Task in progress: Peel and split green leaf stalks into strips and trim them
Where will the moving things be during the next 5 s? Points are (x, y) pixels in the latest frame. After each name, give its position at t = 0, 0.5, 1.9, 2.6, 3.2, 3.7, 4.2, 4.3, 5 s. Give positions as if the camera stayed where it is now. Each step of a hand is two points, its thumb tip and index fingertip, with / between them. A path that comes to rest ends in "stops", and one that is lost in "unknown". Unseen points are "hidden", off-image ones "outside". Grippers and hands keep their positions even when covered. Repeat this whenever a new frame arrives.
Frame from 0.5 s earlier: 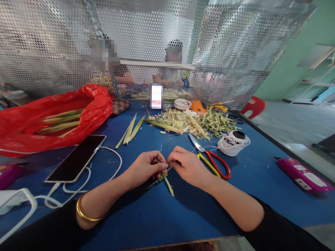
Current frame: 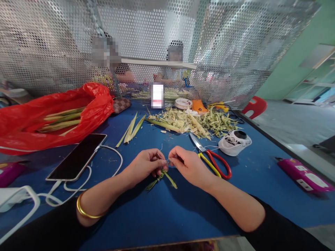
small woven green leaf piece: (163, 174) (161, 172) (164, 172) (161, 173) (165, 166) (164, 168) (164, 167) (164, 167) (161, 161)
thin white thread: (168, 162) (168, 175) (169, 172) (168, 168) (169, 160) (169, 159) (170, 156) (169, 157) (167, 159)
left hand: (170, 162)/(165, 163) (168, 162)/(164, 162) (162, 165)/(164, 166) (165, 161)/(161, 164) (163, 160)/(163, 163) (163, 159)/(163, 164) (163, 160)/(163, 164) (163, 160)/(163, 164) (159, 152)/(157, 156)
right hand: (173, 160)/(171, 163) (171, 183)/(169, 181) (170, 167)/(164, 159) (167, 164)/(164, 164) (174, 158)/(174, 160) (173, 154)/(176, 156) (173, 153)/(176, 156) (173, 152)/(173, 156) (172, 159)/(174, 162)

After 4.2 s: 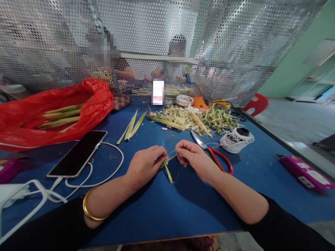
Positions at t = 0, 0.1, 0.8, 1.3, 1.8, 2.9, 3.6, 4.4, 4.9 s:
small woven green leaf piece: (165, 164) (165, 164) (162, 157) (162, 161) (162, 167) (166, 159) (164, 159) (158, 160) (154, 157)
thin white thread: (171, 153) (171, 153) (169, 156) (168, 157) (167, 160) (170, 154) (169, 152) (168, 153) (174, 155)
left hand: (164, 157)/(164, 161) (164, 157)/(164, 160) (160, 149)/(158, 152) (162, 152)/(159, 156) (166, 154)/(162, 156) (168, 152)/(163, 148) (173, 156)/(172, 156) (166, 154)/(165, 159) (161, 152)/(161, 157)
right hand: (175, 149)/(177, 153) (174, 149)/(175, 153) (174, 156)/(176, 159) (171, 151)/(175, 155) (170, 154)/(173, 159) (173, 147)/(173, 156) (176, 145)/(177, 156) (174, 145)/(174, 151) (212, 161)/(213, 156)

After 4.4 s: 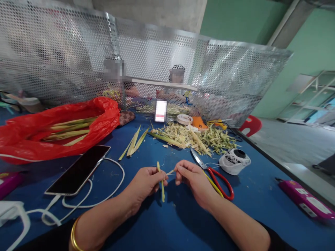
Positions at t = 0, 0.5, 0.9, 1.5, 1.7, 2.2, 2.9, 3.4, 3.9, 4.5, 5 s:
small woven green leaf piece: (161, 180) (157, 175) (157, 175) (156, 172) (155, 171) (155, 171) (155, 172) (156, 174) (156, 173) (134, 144) (127, 143)
scissors with red and yellow handles: (206, 169) (205, 169) (206, 165) (195, 193) (189, 196) (183, 195) (183, 196) (180, 196) (180, 196) (187, 188) (181, 161)
thin white thread: (171, 172) (177, 175) (178, 176) (177, 173) (177, 170) (190, 172) stops
left hand: (169, 174)/(168, 179) (164, 171)/(164, 176) (164, 170)/(163, 175) (161, 164)/(161, 170) (160, 162)/(159, 169) (160, 164)/(159, 170) (160, 165)/(160, 172) (161, 168)/(161, 172) (162, 166)/(161, 172) (137, 143)/(140, 141) (127, 140)/(132, 138)
right hand: (177, 165)/(177, 171) (213, 182)/(214, 177) (210, 175)/(211, 162) (202, 211)/(191, 193) (193, 218)/(186, 194) (181, 216)/(179, 197) (184, 213)/(180, 200) (175, 205)/(174, 202) (175, 204)/(175, 207) (190, 192)/(186, 190) (183, 169)/(184, 173)

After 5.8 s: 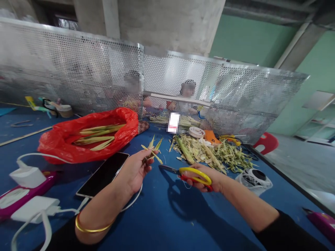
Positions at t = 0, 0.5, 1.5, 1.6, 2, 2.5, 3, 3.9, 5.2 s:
small woven green leaf piece: (151, 155) (156, 154) (186, 183) (185, 182) (187, 181) (182, 181) (178, 178) (179, 179) (171, 162)
scissors with red and yellow handles: (181, 172) (208, 190) (194, 173) (195, 171) (196, 171) (201, 177) (200, 188) (200, 190) (202, 178)
left hand: (152, 151)/(155, 150) (160, 157)/(161, 152) (181, 186)/(191, 174) (182, 186)/(191, 174) (187, 181)/(184, 180) (182, 179)/(183, 179) (178, 177)/(179, 177) (179, 178)/(180, 178) (173, 165)/(171, 162)
right hand: (183, 169)/(187, 174) (212, 190)/(211, 193) (192, 181)/(189, 177) (192, 181)/(189, 176) (190, 182)/(191, 170) (196, 190)/(195, 169) (201, 202)/(194, 181) (199, 203)/(193, 184) (199, 186)/(195, 175)

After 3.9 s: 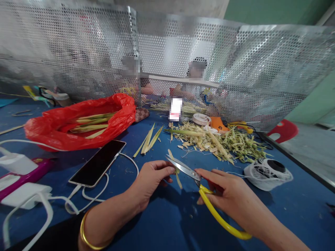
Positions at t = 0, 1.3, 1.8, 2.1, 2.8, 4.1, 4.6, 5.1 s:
small woven green leaf piece: (175, 169) (166, 151) (189, 187) (188, 188) (185, 182) (171, 161) stops
scissors with red and yellow handles: (199, 181) (203, 169) (200, 168) (200, 169) (203, 169) (191, 181) (192, 181) (195, 175)
left hand: (175, 169)/(178, 169) (168, 154)/(166, 151) (184, 188)/(198, 185) (184, 186)/(199, 184) (187, 176)/(184, 177) (169, 161)/(168, 160) (169, 161)/(167, 160) (168, 160)/(166, 158)
right hand: (198, 196)/(193, 175) (199, 178)/(195, 165) (194, 182)/(188, 170) (192, 186)/(189, 172) (187, 182)/(191, 165) (186, 189)/(187, 189) (187, 191)/(187, 190) (191, 184)/(192, 176)

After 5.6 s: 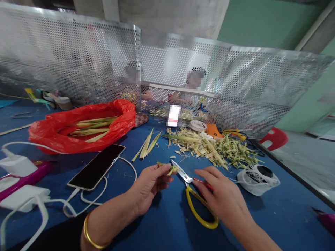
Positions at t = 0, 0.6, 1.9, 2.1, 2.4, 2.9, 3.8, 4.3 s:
small woven green leaf piece: (172, 169) (188, 179) (185, 183) (185, 185) (185, 185) (184, 181) (171, 167) (164, 161)
left hand: (173, 165)/(172, 169) (180, 181)/(181, 169) (186, 183)/(187, 185) (187, 185)/(188, 190) (188, 188)/(190, 194) (186, 182)/(188, 187) (171, 162)/(170, 163) (165, 157)/(162, 157)
right hand: (197, 181)/(194, 176) (195, 183)/(191, 187) (188, 184)/(188, 187) (187, 186)/(186, 187) (186, 183)/(187, 186) (185, 182)/(185, 183) (208, 198)/(194, 176) (188, 194)/(187, 170)

